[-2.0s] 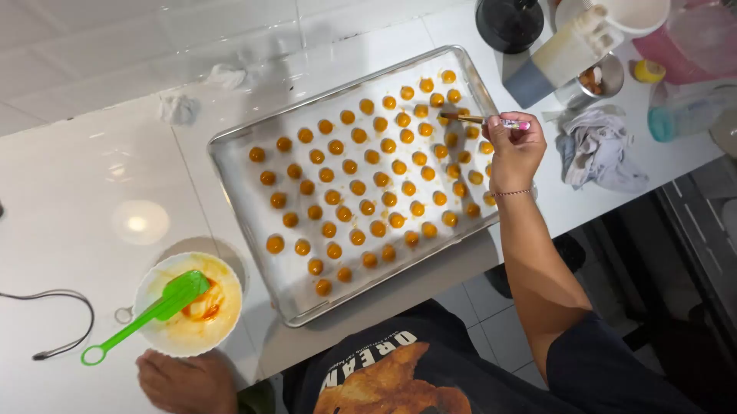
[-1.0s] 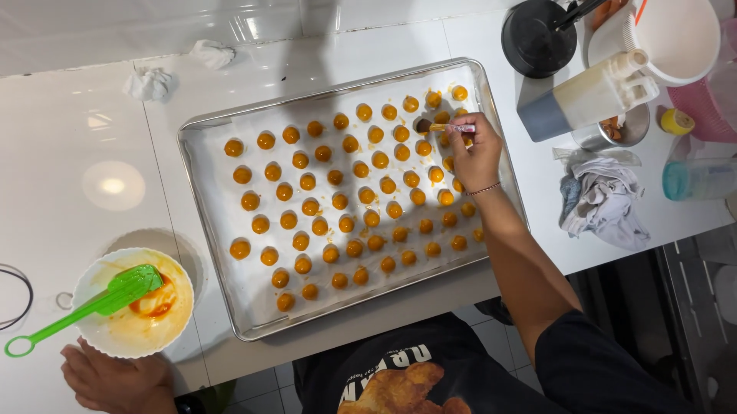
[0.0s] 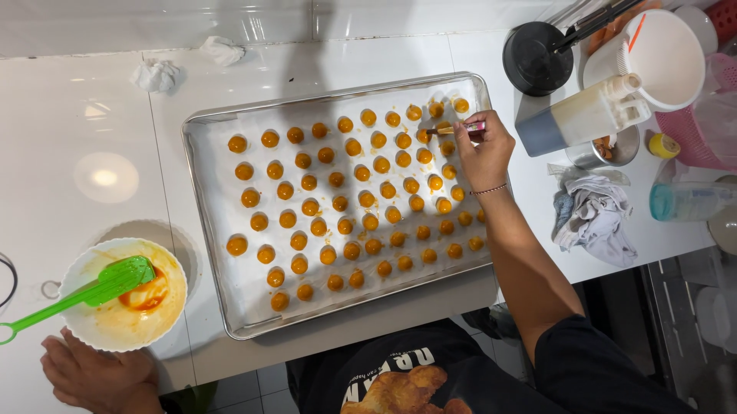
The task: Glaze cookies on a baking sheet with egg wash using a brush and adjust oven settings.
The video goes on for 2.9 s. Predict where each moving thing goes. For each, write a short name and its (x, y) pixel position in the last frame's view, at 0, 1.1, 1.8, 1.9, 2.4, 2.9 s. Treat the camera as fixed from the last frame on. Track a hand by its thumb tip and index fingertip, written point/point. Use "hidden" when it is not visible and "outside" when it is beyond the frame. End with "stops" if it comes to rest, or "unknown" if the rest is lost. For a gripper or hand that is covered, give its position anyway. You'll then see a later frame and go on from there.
pink-handled glazing brush: (456, 129) (448, 106) (448, 107) (448, 99) (448, 109) (457, 112)
right hand: (457, 122)/(466, 125) (454, 99)/(463, 104) (447, 105)/(459, 111) (447, 101)/(459, 107) (456, 99)/(467, 110) (467, 102)/(478, 115)

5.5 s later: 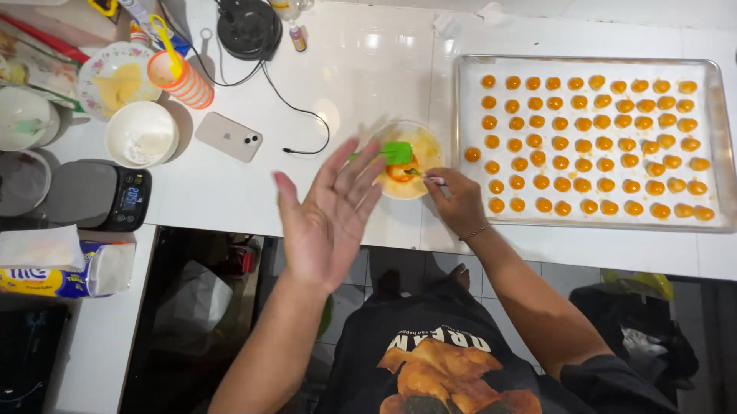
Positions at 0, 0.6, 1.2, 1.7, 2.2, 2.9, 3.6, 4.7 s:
pink-handled glazing brush: (428, 178) (408, 174) (412, 174) (423, 166) (434, 164) (635, 185) outside (693, 253)
metal baking tray of cookies: (592, 143) (592, 143) (592, 143) (592, 143) (592, 143) (584, 137) (558, 153) (599, 134)
left hand: (274, 183)/(355, 146) (370, 235)/(367, 233) (381, 216)/(369, 199) (386, 230)/(370, 204) (385, 232)/(369, 202) (454, 220)/(444, 216) (408, 212)/(397, 204) (533, 209)/(524, 202)
right hand: (426, 180)/(428, 175) (405, 176)/(406, 173) (408, 176)/(408, 175) (426, 163)/(426, 164) (439, 161)/(440, 163) (663, 201)/(654, 199) outside (695, 261)/(701, 261)

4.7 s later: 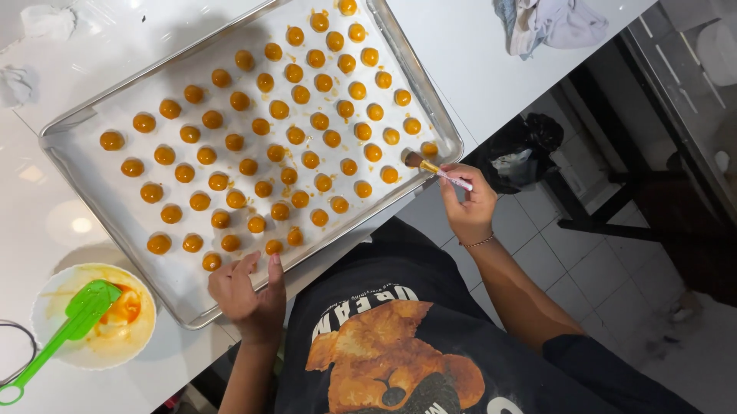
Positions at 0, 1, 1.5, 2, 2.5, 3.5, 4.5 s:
pink-handled glazing brush: (438, 171) (420, 147) (433, 148) (429, 136) (435, 139) (438, 137) (418, 102)
metal baking tray of cookies: (253, 140) (257, 140) (248, 138) (248, 140) (250, 142) (250, 142) (243, 154)
left hand: (271, 255)/(257, 256) (254, 267)/(240, 270) (245, 274)/(233, 277) (246, 278)/(234, 282) (244, 278)/(233, 283) (242, 282)/(230, 286) (233, 301)/(226, 308)
right hand: (444, 178)/(447, 176) (427, 155)/(431, 151) (434, 149)/(442, 146) (438, 129)/(442, 137) (449, 131)/(449, 140) (452, 127)/(452, 138) (432, 86)/(437, 101)

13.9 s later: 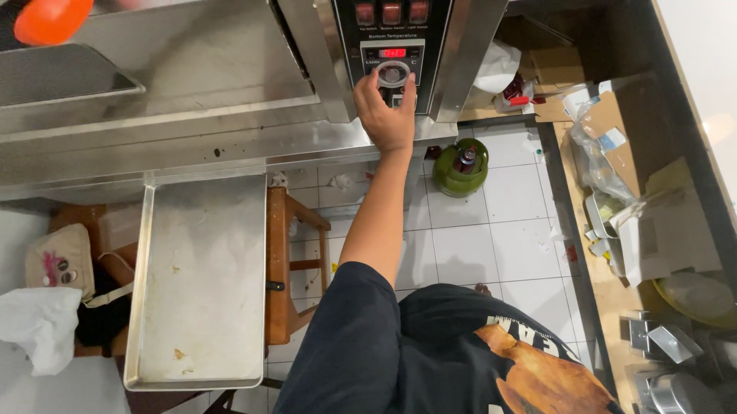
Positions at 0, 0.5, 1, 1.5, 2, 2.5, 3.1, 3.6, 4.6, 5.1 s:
left hand: (411, 76)/(377, 73) (414, 77)/(378, 73) (481, 124)/(451, 124) outside outside outside outside outside outside outside

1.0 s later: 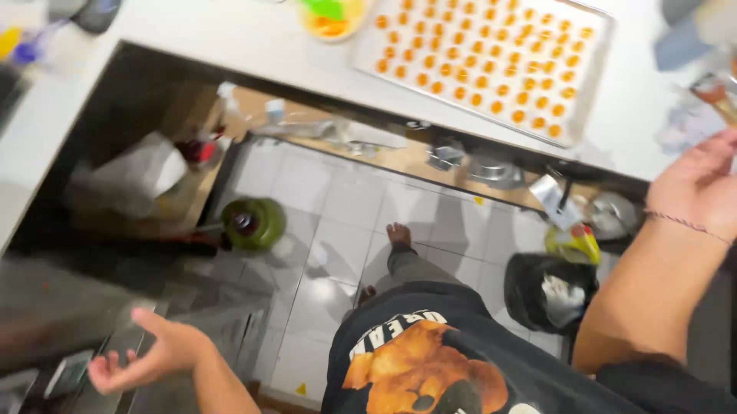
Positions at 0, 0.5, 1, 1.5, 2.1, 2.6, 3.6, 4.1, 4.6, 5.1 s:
pink-handled glazing brush: hidden outside outside (333, 5) (331, 3) (358, 21) (615, 106) (595, 133) (595, 124) (597, 110)
metal baking tray of cookies: (481, 58) (481, 58) (481, 58) (481, 58) (481, 58) (481, 58) (478, 33) stops
left hand: (128, 311)/(101, 357) (302, 100)/(285, 99) (306, 59)/(295, 57) (266, 25)/(261, 23) (295, 32)/(296, 33) (289, 36)/(289, 39) (430, 69)/(418, 63) (440, 84)/(432, 76) (428, 77)/(420, 68) (423, 77)/(417, 65)

